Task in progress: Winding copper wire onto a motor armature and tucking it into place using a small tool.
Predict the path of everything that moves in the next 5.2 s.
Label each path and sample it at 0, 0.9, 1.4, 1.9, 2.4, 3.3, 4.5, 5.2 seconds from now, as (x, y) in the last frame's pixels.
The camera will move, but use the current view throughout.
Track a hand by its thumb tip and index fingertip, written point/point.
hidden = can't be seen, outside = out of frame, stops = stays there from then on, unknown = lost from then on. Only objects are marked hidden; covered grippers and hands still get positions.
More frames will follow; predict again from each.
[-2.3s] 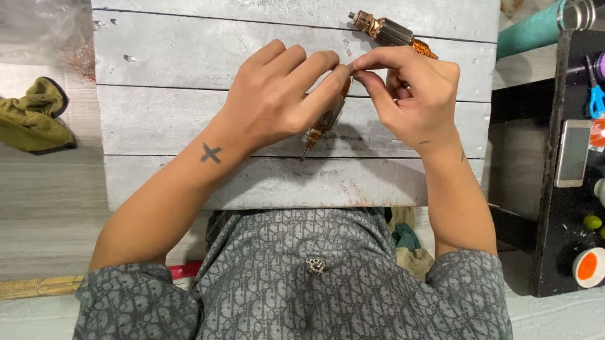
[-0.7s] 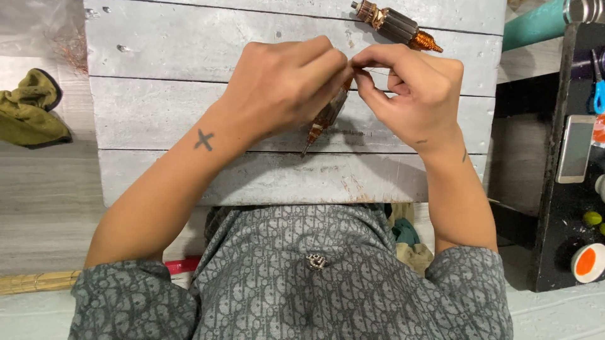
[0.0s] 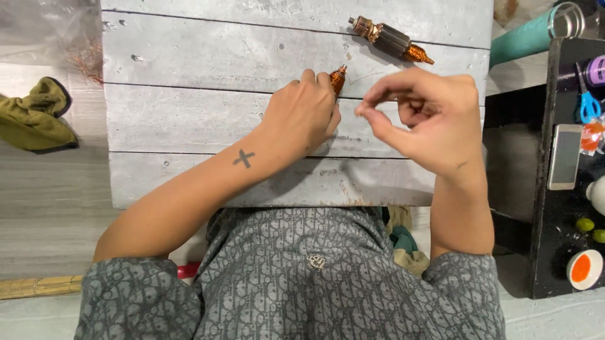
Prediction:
copper-wound motor armature: (329, 96) (274, 52) (201, 14) (165, 2) (289, 43) (312, 112) (282, 147) (279, 154)
thin copper wire strand: hidden (361, 95) (318, 47) (319, 48) hidden hidden hidden (313, 129)
left hand: (335, 102)/(318, 98) (281, 27)/(302, 2) outside outside (317, 31)/(300, 40) (318, 120)/(305, 125) (295, 169)/(290, 170) (299, 180)/(282, 181)
right hand: (360, 107)/(373, 103) (415, 181)/(417, 182) (403, 124)/(390, 129) (410, 126)/(401, 134) (388, 131)/(439, 56) (343, 107)/(337, 117) (339, 76)/(323, 83) (333, 87)/(315, 103)

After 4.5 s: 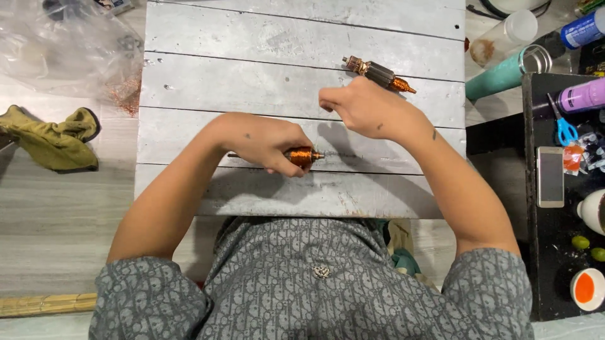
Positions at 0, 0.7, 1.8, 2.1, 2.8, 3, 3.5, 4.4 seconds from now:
copper-wound motor armature: (288, 156) (286, 159) (279, 107) (293, 136) (290, 121) (282, 102) (291, 137) (302, 128)
thin copper wire strand: hidden (315, 142) hidden hidden (306, 116) (306, 113) hidden hidden
left hand: (299, 174)/(294, 176) (302, 182)/(288, 182) (299, 125)/(287, 130) (296, 150)/(284, 152) (293, 133)/(280, 135) (291, 115)/(280, 120) (290, 150)/(281, 148) (305, 137)/(298, 140)
right hand: (337, 100)/(324, 106) (331, 107)/(316, 120) (336, 111)/(325, 115) (322, 123)/(309, 130) (327, 123)/(302, 122) (326, 111)/(317, 123) (328, 117)/(319, 128) (337, 108)/(323, 111)

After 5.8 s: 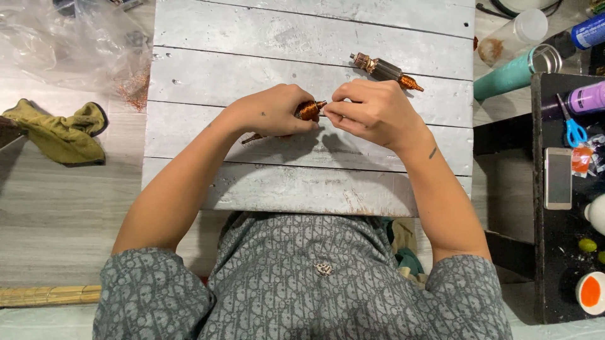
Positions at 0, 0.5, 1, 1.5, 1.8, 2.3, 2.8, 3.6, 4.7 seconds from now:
copper-wound motor armature: (297, 115) (301, 108) (304, 135) (305, 118) (305, 118) (309, 124) (306, 122) (305, 107) (313, 93)
left hand: (309, 123)/(304, 126) (331, 123)/(315, 126) (326, 157)/(306, 154) (334, 136)/(316, 138) (332, 134)/(311, 134) (324, 135)/(312, 135) (321, 131)/(307, 135) (335, 82)/(330, 99) (330, 84)/(323, 97)
right hand: (328, 102)/(333, 115) (337, 100)/(341, 105) (336, 111)/(336, 114) (355, 81)/(344, 88) (340, 102)/(328, 97) (332, 109)/(325, 109) (325, 104)/(322, 111) (343, 76)/(338, 82) (338, 80)/(333, 86)

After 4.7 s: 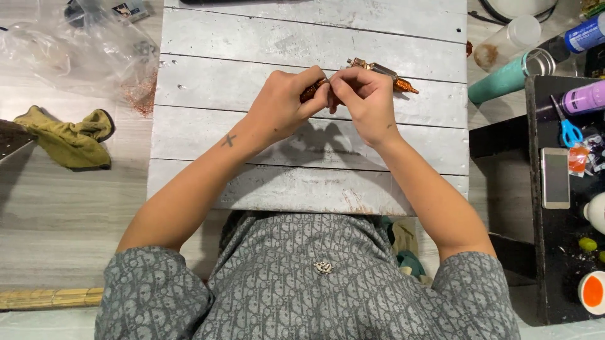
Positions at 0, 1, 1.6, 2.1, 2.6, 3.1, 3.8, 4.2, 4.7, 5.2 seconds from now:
copper-wound motor armature: (310, 93) (317, 97) (308, 100) (299, 113) (294, 110) (293, 126) (314, 101) (314, 103) (309, 106) (296, 114)
left hand: (325, 83)/(319, 96) (320, 96)/(304, 98) (326, 100)/(312, 113) (323, 75)/(321, 107) (321, 84)/(310, 107) (324, 106)/(315, 133) (324, 102)/(311, 101) (326, 103)/(307, 108) (325, 110)/(308, 118) (323, 114)/(311, 130)
right hand: (333, 80)/(328, 86) (326, 95)/(324, 95) (326, 94)/(324, 94) (331, 88)/(330, 90) (329, 88)/(325, 72) (329, 95)/(324, 98) (335, 94)/(328, 92) (333, 95)/(326, 95) stops

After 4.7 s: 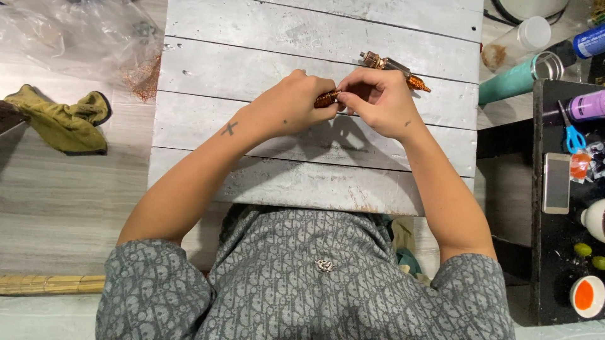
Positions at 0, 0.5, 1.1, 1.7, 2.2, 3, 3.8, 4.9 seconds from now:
copper-wound motor armature: (320, 101) (309, 109) (315, 100) (319, 86) (335, 67) (343, 78) (329, 72) (315, 51)
left hand: (337, 105)/(319, 113) (337, 111)/(324, 126) (351, 88)/(334, 101) (324, 90)/(335, 39) (346, 73)/(323, 13) (352, 105)/(325, 3) (307, 54)/(354, 57) (283, 46)/(332, 48)
right hand: (341, 96)/(338, 93) (343, 92)/(340, 93) (359, 71)/(349, 62) (350, 76)/(342, 50) (335, 89)/(332, 77) (347, 98)/(342, 78) (360, 91)/(353, 70) (403, 51)/(407, 65)

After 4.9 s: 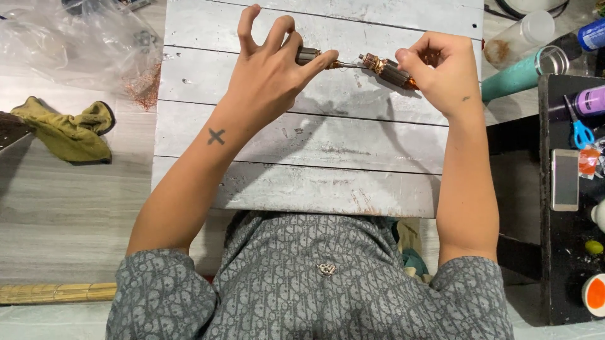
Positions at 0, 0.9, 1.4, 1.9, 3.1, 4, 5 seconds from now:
copper-wound motor armature: (310, 58) (318, 65) (321, 74) (330, 88) (332, 94) (331, 90) (324, 75)
left hand: (278, 54)/(327, 54) (290, 60)/(332, 60) (307, 63)/(317, 69) (314, 74)/(317, 86) (303, 87)/(326, 89) (307, 85)/(322, 88) (297, 76)/(313, 77)
right hand: (400, 54)/(405, 68) (344, 83)/(370, 25) (359, 75)/(362, 75) (348, 77)/(349, 85) (379, 59)/(370, 66) (376, 74)/(363, 78) (351, 94)/(343, 97)

